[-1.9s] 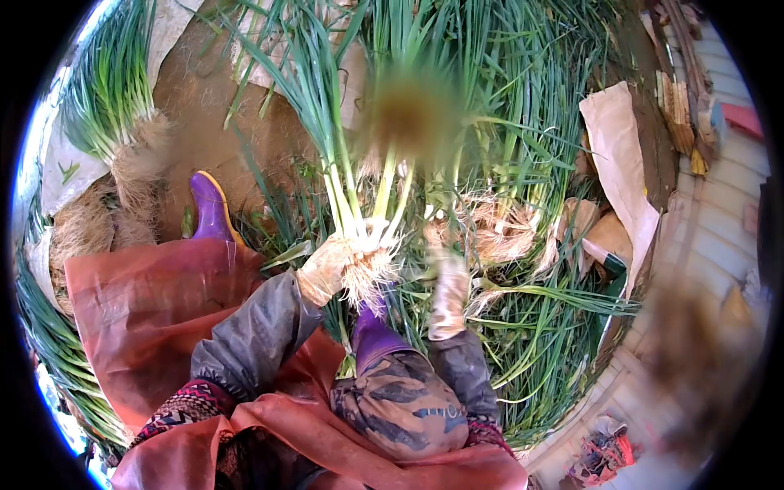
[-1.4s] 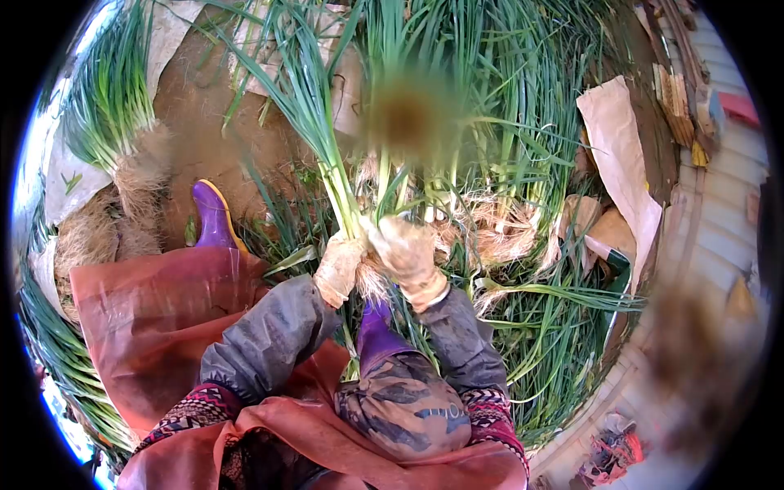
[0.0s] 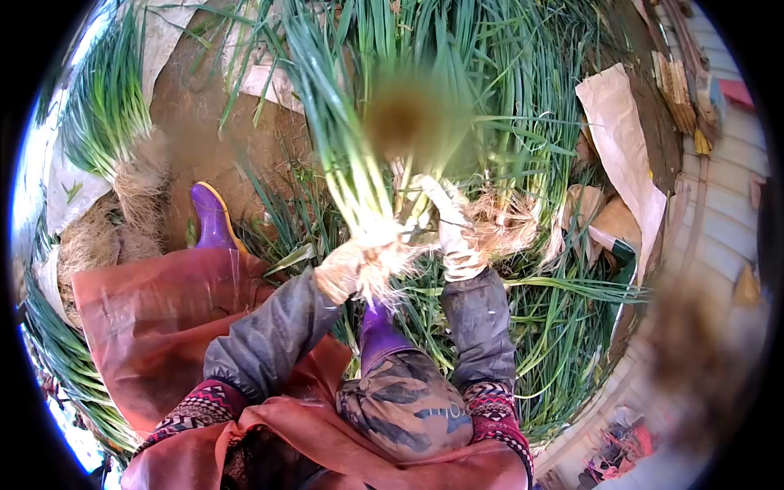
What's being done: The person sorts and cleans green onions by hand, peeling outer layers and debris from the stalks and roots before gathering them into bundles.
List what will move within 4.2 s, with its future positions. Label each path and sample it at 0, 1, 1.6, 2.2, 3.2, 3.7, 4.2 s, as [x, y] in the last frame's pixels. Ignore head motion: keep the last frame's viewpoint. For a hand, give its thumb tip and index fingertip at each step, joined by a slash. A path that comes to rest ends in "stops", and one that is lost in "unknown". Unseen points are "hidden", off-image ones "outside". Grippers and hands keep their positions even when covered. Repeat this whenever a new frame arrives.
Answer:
bunch of green onions: [358, 184] [335, 204] [327, 168] [336, 200] [328, 187] [315, 184] [295, 149]
left hand: [382, 238]/[396, 230] [336, 250]/[350, 248] [333, 240]/[353, 235] [347, 277]/[368, 270] [319, 246]/[346, 243] [308, 252]/[331, 249] [302, 246]/[333, 221]
right hand: [430, 181]/[421, 187] [371, 257]/[371, 246] [464, 278]/[461, 277] [381, 200]/[374, 196] [468, 264]/[451, 269] [402, 273]/[398, 277] [428, 184]/[423, 187]

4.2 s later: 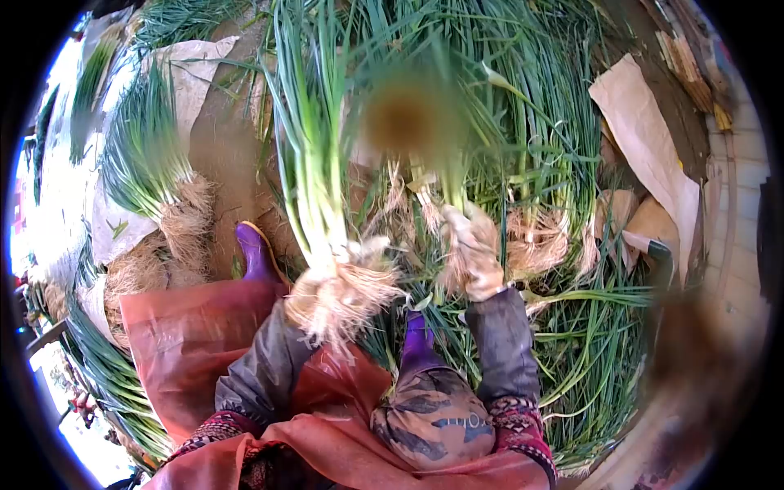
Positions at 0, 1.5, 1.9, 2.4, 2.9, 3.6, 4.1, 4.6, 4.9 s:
bunch of green onions: [317, 190] [363, 202] [358, 147] [328, 169] [357, 213] [369, 218] [375, 220] [379, 218] [391, 220]
green onion with roots: hidden hidden hidden [465, 206] [457, 201] [416, 207] [424, 208] hidden hidden
left hand: [329, 274]/[357, 251] [347, 273]/[380, 261] [320, 265]/[360, 226] [301, 258]/[335, 227] [378, 289]/[414, 273] [356, 293]/[380, 274] [383, 284]/[410, 272] [396, 286]/[417, 277] [409, 287]/[429, 274]
right hand: [449, 210]/[446, 214] [452, 317]/[462, 311] [510, 201]/[543, 182] [444, 312]/[456, 280] [465, 194]/[456, 193] [457, 267]/[448, 246] [434, 247]/[432, 242] [437, 209]/[433, 207] [449, 227]/[453, 219]

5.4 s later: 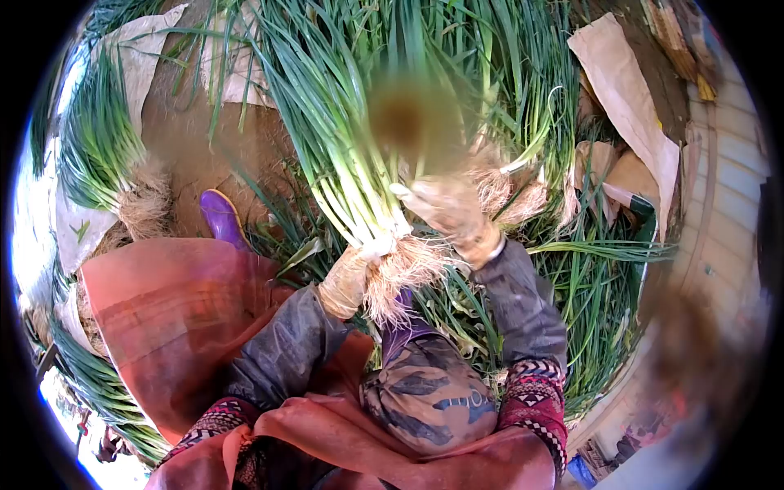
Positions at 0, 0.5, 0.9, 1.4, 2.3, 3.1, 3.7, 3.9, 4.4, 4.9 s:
bunch of green onions: [353, 181] [341, 180] [318, 149] [344, 164] [325, 139] [331, 164] [346, 171] [348, 169] [353, 180] [336, 190]
left hand: [386, 245]/[404, 228] [344, 239]/[384, 228] [323, 241]/[367, 223] [350, 249]/[384, 225] [319, 222]/[375, 206] [320, 232]/[353, 234] [338, 244]/[377, 234] [342, 240]/[380, 232] [357, 252]/[387, 232] [361, 250]/[375, 245]
right hand: [407, 191]/[413, 193] [394, 209]/[392, 216] [451, 193]/[471, 179] [449, 166]/[391, 182] [470, 289]/[463, 292] [398, 169]/[408, 174] [489, 215]/[472, 214] [466, 223]/[481, 207] [434, 312]/[427, 316] [352, 218]/[359, 223]

